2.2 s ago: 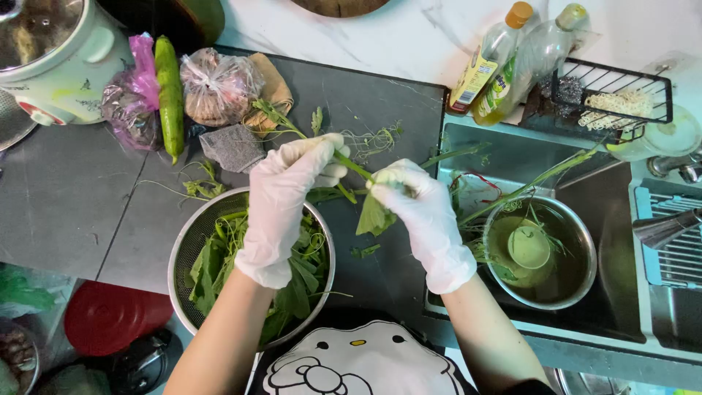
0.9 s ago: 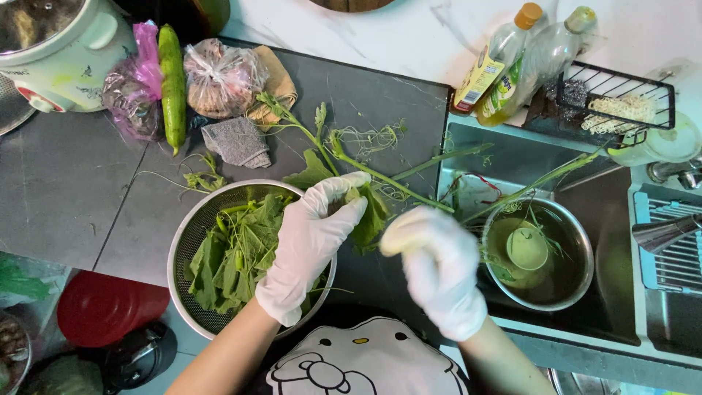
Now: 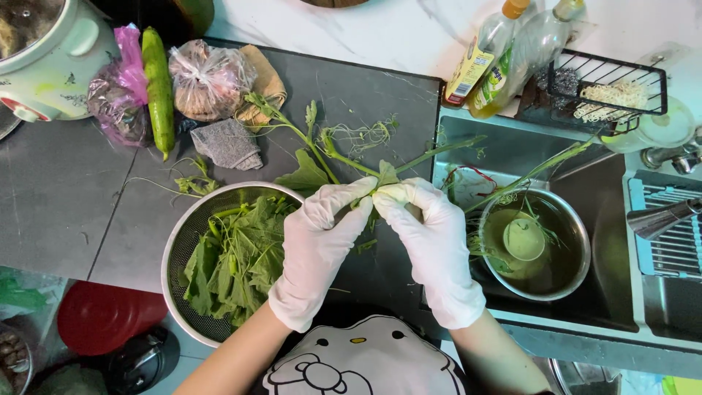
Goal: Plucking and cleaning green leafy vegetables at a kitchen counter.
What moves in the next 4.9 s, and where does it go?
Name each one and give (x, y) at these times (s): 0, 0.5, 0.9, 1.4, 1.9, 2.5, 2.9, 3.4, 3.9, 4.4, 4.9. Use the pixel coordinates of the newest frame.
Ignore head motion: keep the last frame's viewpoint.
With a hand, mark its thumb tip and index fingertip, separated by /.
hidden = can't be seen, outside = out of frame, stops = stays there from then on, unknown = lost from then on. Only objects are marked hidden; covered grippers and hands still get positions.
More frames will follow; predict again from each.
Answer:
broad green leaf with stalk: (381, 189) (384, 187) (384, 186) (382, 191) (379, 188) (384, 193) (352, 183) (346, 182) (305, 199) (294, 266) (294, 266)
green vine shoot with tendrils: (302, 136) (302, 136) (302, 136) (302, 136) (302, 136) (302, 136) (302, 136) (302, 136) (302, 136) (302, 136) (318, 156)
left hand: (373, 206)/(373, 187) (374, 210)/(377, 185) (374, 210)/(372, 189) (376, 208)/(371, 200) (353, 188)/(349, 190) (368, 194)/(362, 186) (319, 172)/(319, 171) (312, 168)/(308, 172) (278, 185)/(282, 184) (229, 205)/(222, 184) (288, 186)/(295, 171)
right hand: (374, 205)/(379, 194) (380, 204)/(385, 193) (376, 203)/(385, 198) (369, 208)/(383, 198) (395, 206)/(403, 200) (397, 198)/(405, 193) (488, 174)/(497, 169) (422, 187)/(431, 179) (398, 207)/(391, 200) (348, 194)/(355, 181) (370, 176)/(369, 171)

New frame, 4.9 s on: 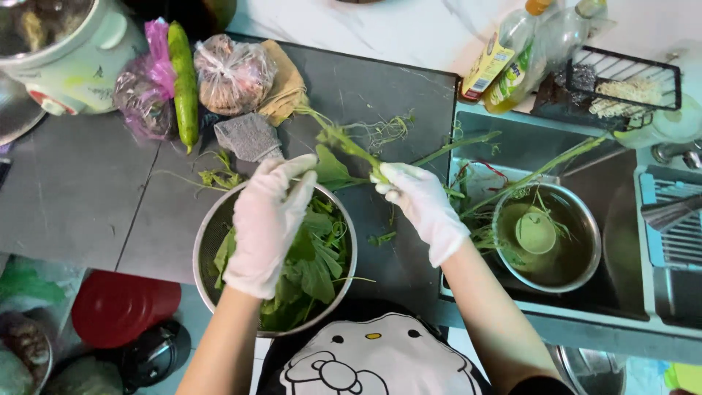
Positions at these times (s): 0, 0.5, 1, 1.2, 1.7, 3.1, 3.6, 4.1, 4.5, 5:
green vine shoot with tendrils: (349, 146) (372, 145) (371, 131) (375, 123) (393, 138) (391, 187) (405, 190) (408, 196) (399, 192) (398, 192)
left hand: (310, 177)/(316, 162) (370, 156)/(379, 135) (382, 152)/(382, 133) (392, 145)/(385, 134) (392, 146)/(385, 136) (387, 173)/(390, 155) (393, 197)/(397, 169) (397, 204)/(408, 178) (396, 184)/(400, 194) (391, 174)/(398, 189)
right hand: (386, 170)/(383, 165) (406, 189)/(413, 170) (415, 185)/(419, 164) (430, 187)/(425, 168) (426, 193)/(427, 175) (383, 217)/(394, 199) (408, 208)/(412, 188) (407, 206)/(409, 195) (397, 198)/(401, 190) (398, 199)/(401, 190)

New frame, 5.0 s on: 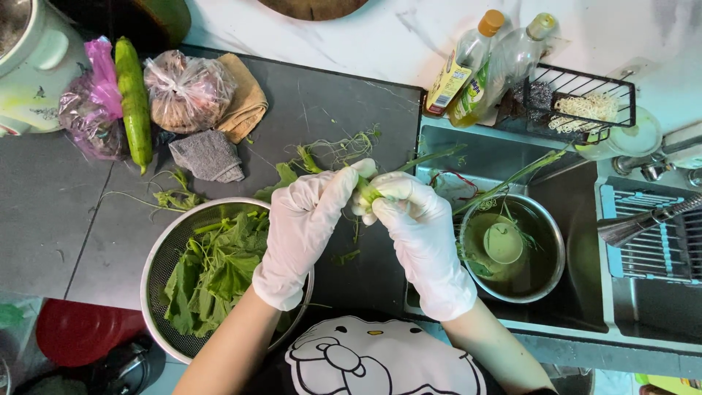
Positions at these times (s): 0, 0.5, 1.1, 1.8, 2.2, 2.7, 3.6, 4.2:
green vine shoot with tendrils: (366, 191) (365, 190) (364, 190) (361, 176) (324, 160) (318, 167) (365, 182) (368, 190)
left hand: (362, 176)/(369, 191) (351, 171)/(358, 187) (324, 161)/(345, 186) (265, 140)/(291, 140) (202, 133)/(216, 128) (232, 128)/(241, 126) (341, 177)/(358, 148) (356, 189)/(368, 175)
right hand: (371, 201)/(374, 193) (383, 206)/(380, 200) (405, 212)/(401, 204) (486, 211)/(485, 213) (539, 216)/(538, 217) (434, 225)/(448, 228) (363, 195)/(364, 178) (371, 204)/(374, 185)

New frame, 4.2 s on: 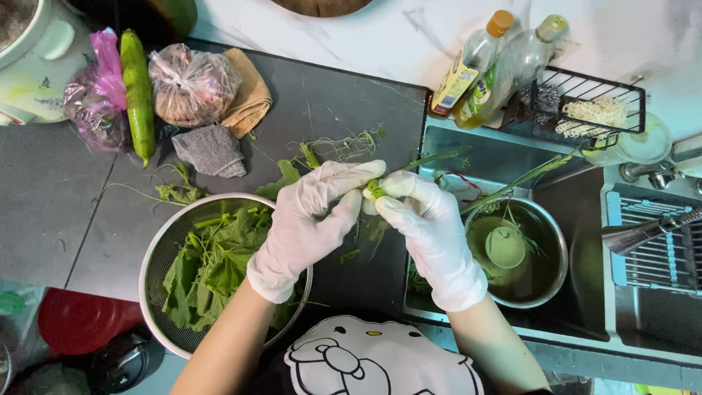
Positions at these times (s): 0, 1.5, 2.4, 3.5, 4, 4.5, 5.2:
green vine shoot with tendrils: (374, 194) (394, 201) (422, 225) (410, 228) (424, 223) (400, 217) (426, 208)
short green stem piece: hidden hidden (372, 178) (372, 188) (356, 173) (363, 184) (359, 183)
left hand: (362, 194)/(376, 180) (364, 179)/(366, 178) (378, 193)/(372, 175) (380, 202)/(376, 181) (362, 184)/(357, 149) (362, 187)/(360, 160) (352, 181)/(361, 156)
right hand: (377, 208)/(380, 189) (371, 201)/(386, 187) (407, 183)/(416, 180) (390, 199)/(389, 185) (393, 193)/(398, 179) (373, 207)/(374, 190) (403, 187)/(406, 174)

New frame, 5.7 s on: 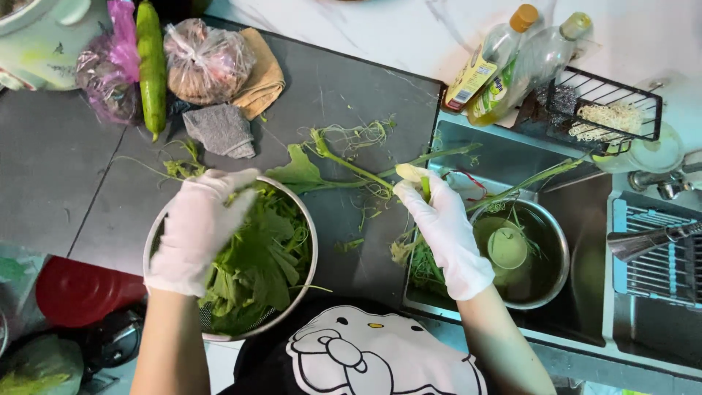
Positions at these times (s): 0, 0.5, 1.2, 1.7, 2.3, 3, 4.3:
metal colander of greens: (230, 258) (231, 250) (227, 241) (220, 248) stops
green vine shoot with tendrils: (421, 208) (336, 215) (414, 195) (393, 183) (379, 174) (391, 187) (352, 155)
left hand: (256, 196)/(253, 181) (269, 245)/(269, 206) (244, 248)/(236, 199) (344, 208)/(340, 182) (359, 189)/(375, 158) (383, 194)/(392, 179) (269, 118)/(288, 121)
right hand: (395, 185)/(406, 167) (315, 227)/(318, 206) (391, 176)/(397, 162) (377, 160)/(385, 135) (412, 165)/(431, 134) (398, 186)/(393, 190) (519, 205)/(522, 206)

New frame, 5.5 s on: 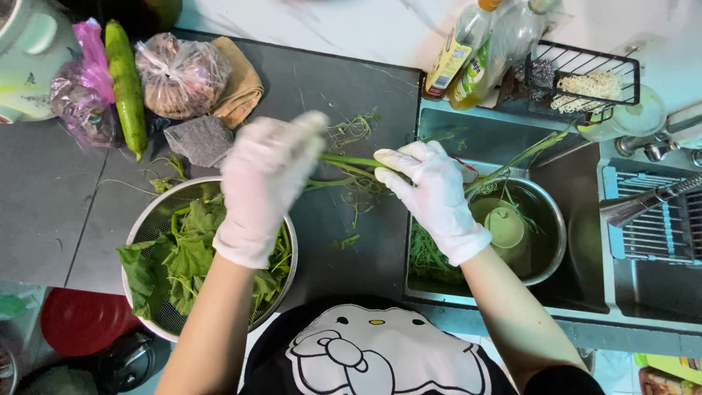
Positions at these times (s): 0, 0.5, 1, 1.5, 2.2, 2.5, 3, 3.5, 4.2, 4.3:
green vine shoot with tendrils: (360, 162) (378, 172) (377, 180) (379, 180) (382, 178) (407, 188) (406, 193) (403, 194) (434, 187) (418, 196)
short green stem piece: hidden hidden hidden hidden hidden (346, 166) (359, 172) (355, 166) (367, 175) (366, 175)
left hand: (319, 144)/(324, 126) (366, 185)/(356, 168) (375, 183)/(365, 166) (373, 182)/(367, 169) (340, 162)/(347, 155) (324, 152)/(333, 145) (349, 150)/(350, 152) (356, 165)/(354, 152) (375, 183)/(369, 165) (369, 178)/(366, 165)
right hand: (378, 180)/(375, 161) (382, 180)/(387, 160) (373, 195)/(389, 181) (378, 192)/(394, 178) (384, 184)/(390, 177) (428, 169)/(435, 160) (362, 190)/(373, 177) (369, 191)/(377, 180) (397, 178)/(396, 171) (384, 194)/(385, 182)

